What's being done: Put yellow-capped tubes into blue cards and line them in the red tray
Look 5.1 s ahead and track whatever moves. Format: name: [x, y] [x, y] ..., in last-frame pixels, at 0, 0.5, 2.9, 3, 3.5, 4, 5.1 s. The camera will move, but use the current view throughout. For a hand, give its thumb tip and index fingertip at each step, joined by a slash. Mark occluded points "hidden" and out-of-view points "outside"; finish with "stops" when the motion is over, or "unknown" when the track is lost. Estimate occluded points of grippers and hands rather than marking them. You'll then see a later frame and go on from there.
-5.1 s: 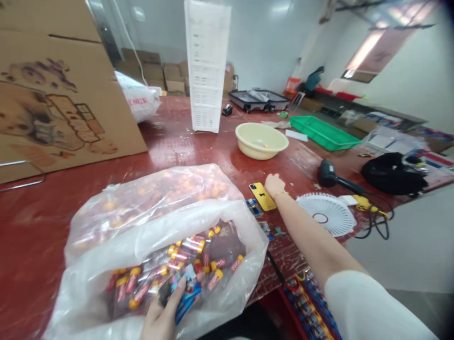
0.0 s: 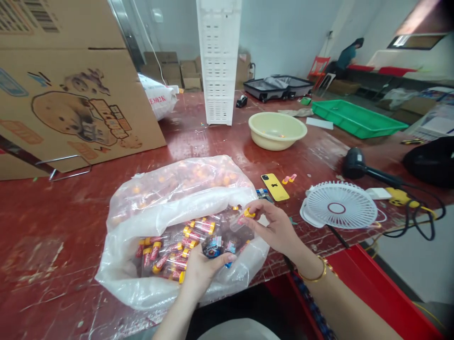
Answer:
stack of blue cards: [219, 249] [222, 250] [234, 254] [224, 252] [194, 264] [212, 256] [223, 261]
yellow-capped tube: [243, 218] [238, 233] hidden hidden hidden hidden hidden
yellow-capped tube: hidden hidden hidden hidden hidden [240, 224] [237, 245]
left hand: [235, 254]/[227, 248] [237, 254]/[230, 253] [248, 252]/[240, 246] [237, 248]/[233, 244] [208, 257]/[208, 260] [227, 250]/[224, 252] [236, 245]/[239, 244]
right hand: [244, 220]/[250, 217] [238, 232]/[241, 229] outside [403, 328]/[406, 323] [234, 245]/[224, 239] [242, 228]/[247, 217] [233, 265]/[237, 233]

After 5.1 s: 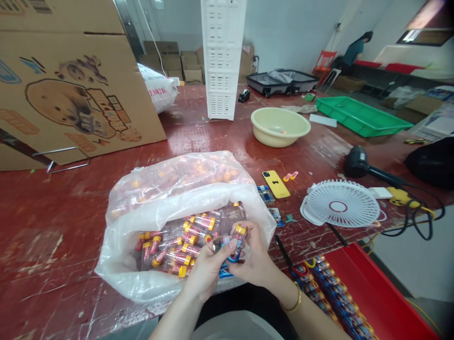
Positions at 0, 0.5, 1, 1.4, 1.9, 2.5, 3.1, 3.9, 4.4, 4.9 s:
stack of blue cards: [223, 257] [226, 260] [229, 267] [224, 263] [224, 266] [226, 272] [231, 278] [225, 265] [226, 265] [231, 286]
yellow-capped tube: [238, 241] [240, 242] [241, 246] [237, 252] [237, 255] [242, 260] [243, 260] [239, 255] [242, 255] [247, 261]
left hand: [236, 242]/[239, 240] [240, 242]/[243, 241] [240, 245]/[245, 245] [236, 244]/[238, 240] [237, 249]/[238, 246] [240, 253]/[238, 246] [242, 255]/[242, 250] [245, 263]/[236, 250] [246, 263]/[238, 251] [243, 256]/[241, 256]
right hand: [232, 261]/[238, 229] [235, 263]/[240, 231] [235, 264]/[240, 236] [227, 277]/[234, 240] [226, 277]/[234, 244] [232, 280]/[240, 250] [233, 281]/[242, 251] [249, 253]/[252, 257] [255, 256]/[258, 261] [260, 243]/[249, 235]

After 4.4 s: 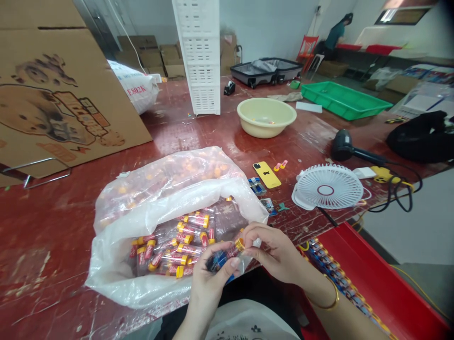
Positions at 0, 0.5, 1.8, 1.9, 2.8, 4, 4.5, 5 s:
stack of blue cards: [219, 262] [225, 281] [222, 272] [221, 272] [222, 274] hidden hidden [203, 266]
yellow-capped tube: [233, 250] [239, 255] [235, 249] [231, 246] [233, 249] outside outside outside
left hand: [238, 257]/[230, 246] [235, 251]/[234, 251] [226, 240]/[229, 247] [224, 238]/[229, 248] [227, 241]/[230, 250] unknown
right hand: [245, 249]/[249, 254] [250, 236]/[239, 230] [248, 242]/[236, 239] [250, 236]/[239, 232] [241, 249]/[247, 253] outside outside [221, 230]/[214, 228]

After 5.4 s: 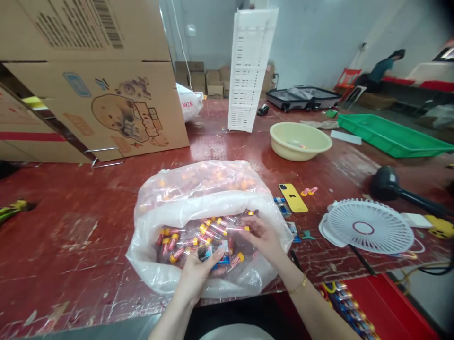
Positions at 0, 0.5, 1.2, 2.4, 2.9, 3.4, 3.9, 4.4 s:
stack of blue cards: [215, 253] [228, 255] [233, 247] [279, 283] [300, 305] [293, 296] [240, 271] [214, 264]
yellow-capped tube: [239, 229] [250, 226] [246, 247] [307, 289] outside outside hidden hidden
left hand: [225, 247]/[225, 248] [246, 261]/[234, 259] [247, 240]/[251, 241] [309, 292]/[299, 278] [325, 310]/[308, 289] [308, 296]/[299, 283] [255, 269]/[250, 269] [230, 257]/[227, 261]
right hand: [240, 231]/[241, 223] [255, 231]/[257, 227] [238, 275]/[246, 238] [289, 310]/[311, 282] outside outside [292, 265]/[289, 262] [238, 238]/[236, 232]

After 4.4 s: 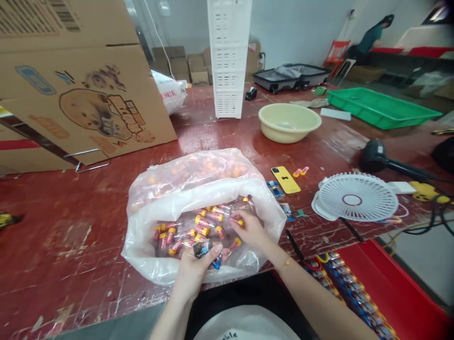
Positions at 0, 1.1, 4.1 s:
stack of blue cards: [208, 252] [230, 240] hidden
yellow-capped tube: [236, 220] [240, 239] hidden
left hand: [223, 244]/[222, 247] [240, 233]/[246, 234] unknown
right hand: [233, 225]/[231, 219] [233, 263]/[238, 229] [248, 217]/[241, 212]

